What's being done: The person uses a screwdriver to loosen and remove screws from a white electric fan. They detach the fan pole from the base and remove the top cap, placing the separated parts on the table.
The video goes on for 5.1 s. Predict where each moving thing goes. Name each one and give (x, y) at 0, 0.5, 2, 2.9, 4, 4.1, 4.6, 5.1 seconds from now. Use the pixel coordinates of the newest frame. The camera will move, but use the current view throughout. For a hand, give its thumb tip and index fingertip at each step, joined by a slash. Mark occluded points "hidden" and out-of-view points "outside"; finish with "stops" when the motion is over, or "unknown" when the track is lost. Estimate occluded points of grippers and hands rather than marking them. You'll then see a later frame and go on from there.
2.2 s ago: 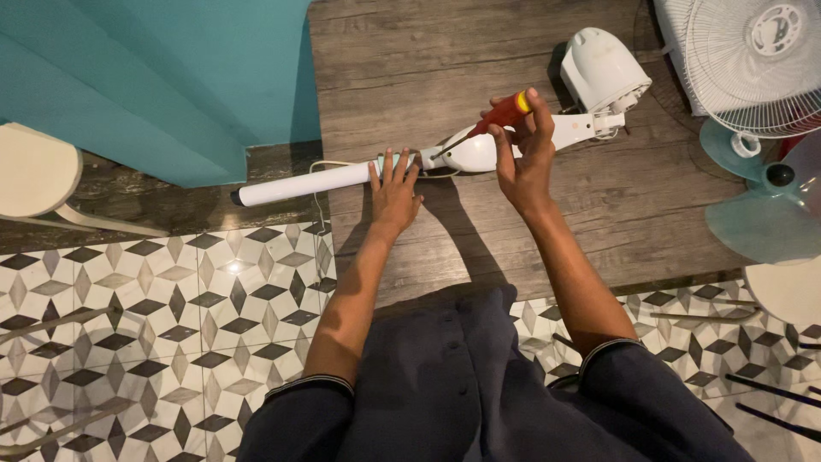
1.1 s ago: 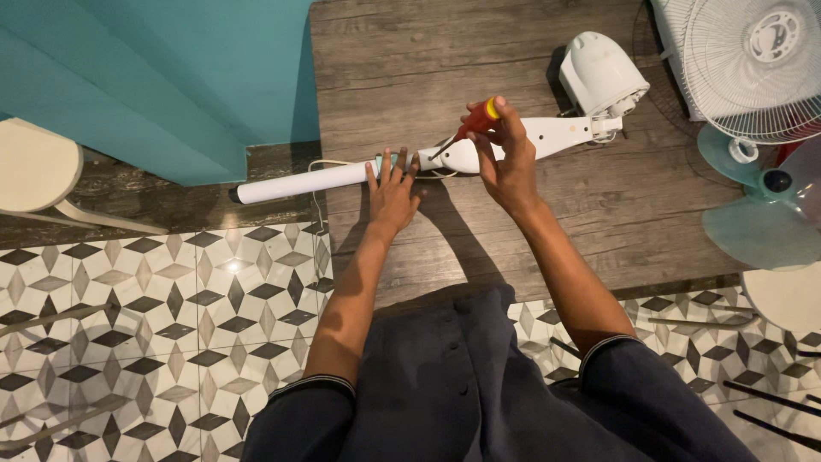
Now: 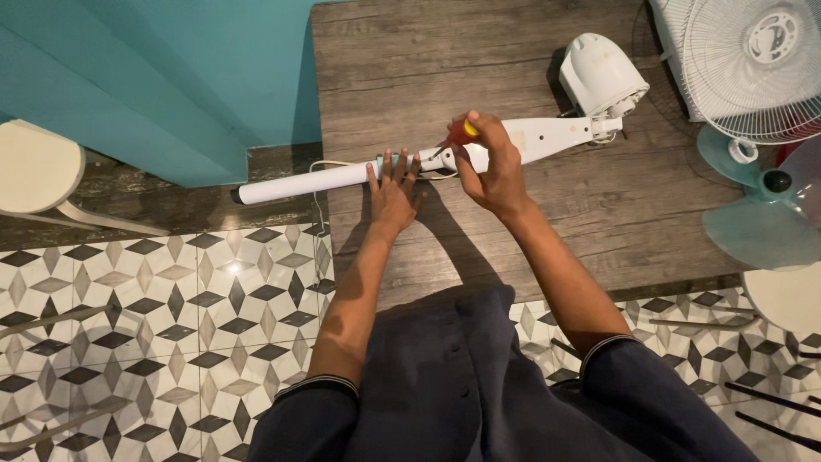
right hand: (450, 148)/(469, 113) (439, 151)/(465, 120) (457, 146)/(487, 106) (455, 146)/(481, 113) (449, 156)/(483, 121) (455, 147)/(484, 111) (452, 153)/(484, 124) (458, 148)/(491, 110)

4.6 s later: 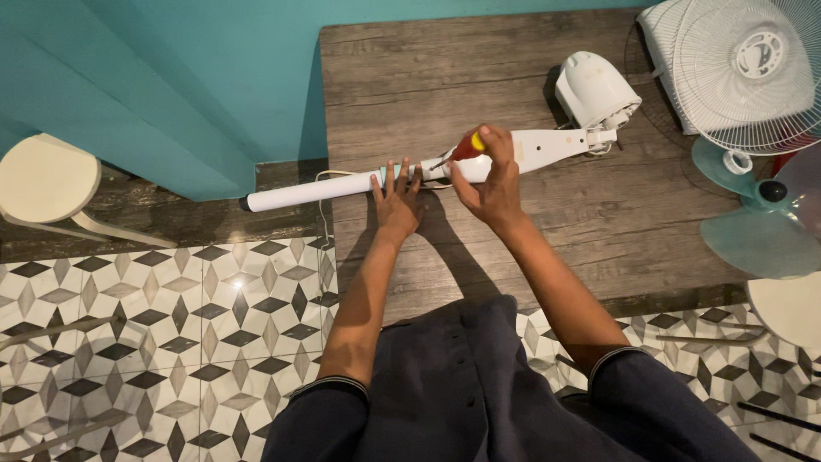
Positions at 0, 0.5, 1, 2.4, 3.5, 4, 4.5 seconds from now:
right hand: (453, 161)/(483, 132) (459, 156)/(490, 119) (469, 155)/(504, 121) (463, 159)/(494, 126) (454, 157)/(483, 127) (465, 160)/(479, 121) (459, 155)/(482, 123)

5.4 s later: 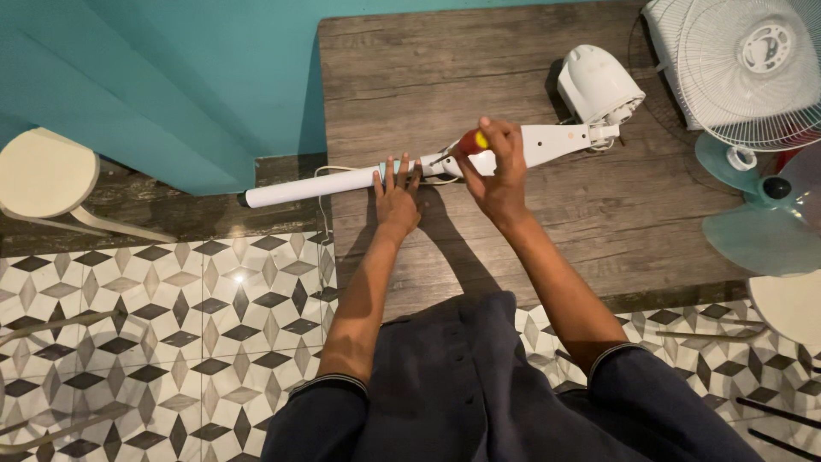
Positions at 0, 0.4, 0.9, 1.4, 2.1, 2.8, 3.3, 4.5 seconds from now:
right hand: (457, 153)/(482, 120) (460, 151)/(485, 114) (459, 150)/(490, 118) (467, 154)/(492, 120) (476, 150)/(509, 118) (472, 152)/(497, 124) (462, 156)/(486, 126) (463, 153)/(489, 119)

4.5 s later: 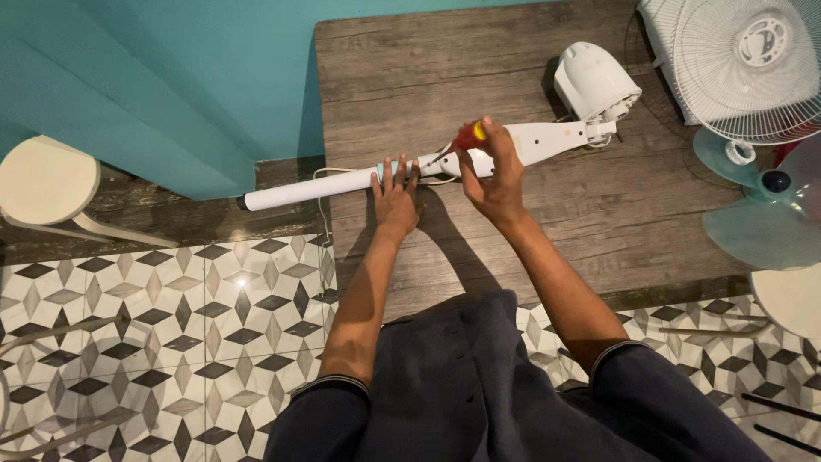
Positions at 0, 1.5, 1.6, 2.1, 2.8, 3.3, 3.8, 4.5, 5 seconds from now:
right hand: (459, 154)/(484, 119) (459, 144)/(489, 111) (463, 147)/(489, 111) (452, 149)/(486, 114) (460, 142)/(489, 108) (461, 142)/(489, 99) (460, 139)/(490, 102) (455, 140)/(483, 99) (462, 141)/(489, 101)

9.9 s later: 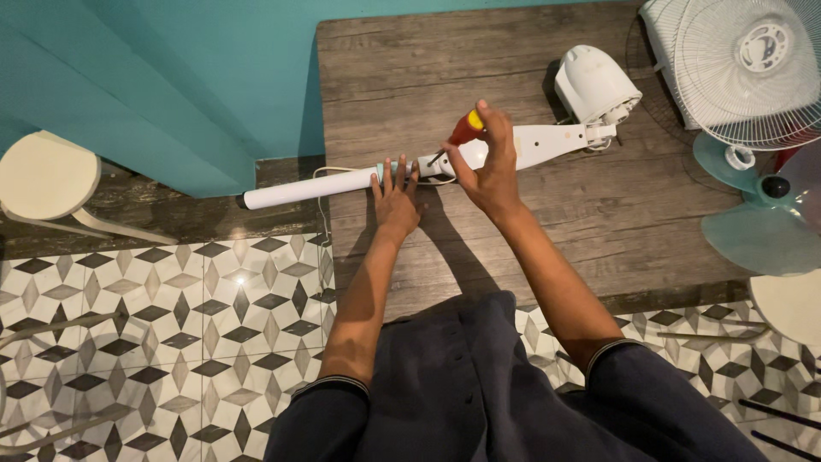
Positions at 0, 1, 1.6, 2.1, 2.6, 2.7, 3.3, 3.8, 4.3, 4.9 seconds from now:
red screwdriver with yellow cap: (458, 137) (462, 138) (464, 138) (464, 135) (485, 131) (486, 131) (473, 162) (484, 167) (509, 176) (576, 182)
left hand: (427, 206)/(416, 162) (427, 206)/(416, 163) (427, 206)/(416, 163) (427, 207)/(416, 161) (427, 208)/(416, 161) (428, 207)/(417, 160) (428, 207)/(415, 164) (434, 208)/(410, 172) (492, 229)/(494, 214) (567, 215)/(564, 204)
right hand: (447, 146)/(480, 105) (449, 147)/(488, 106) (455, 144)/(487, 104) (460, 142)/(491, 99) (482, 137)/(526, 95) (482, 137)/(527, 95) (461, 162)/(469, 130) (471, 168)/(487, 145) (496, 172)/(521, 153) (588, 213)/(594, 202)

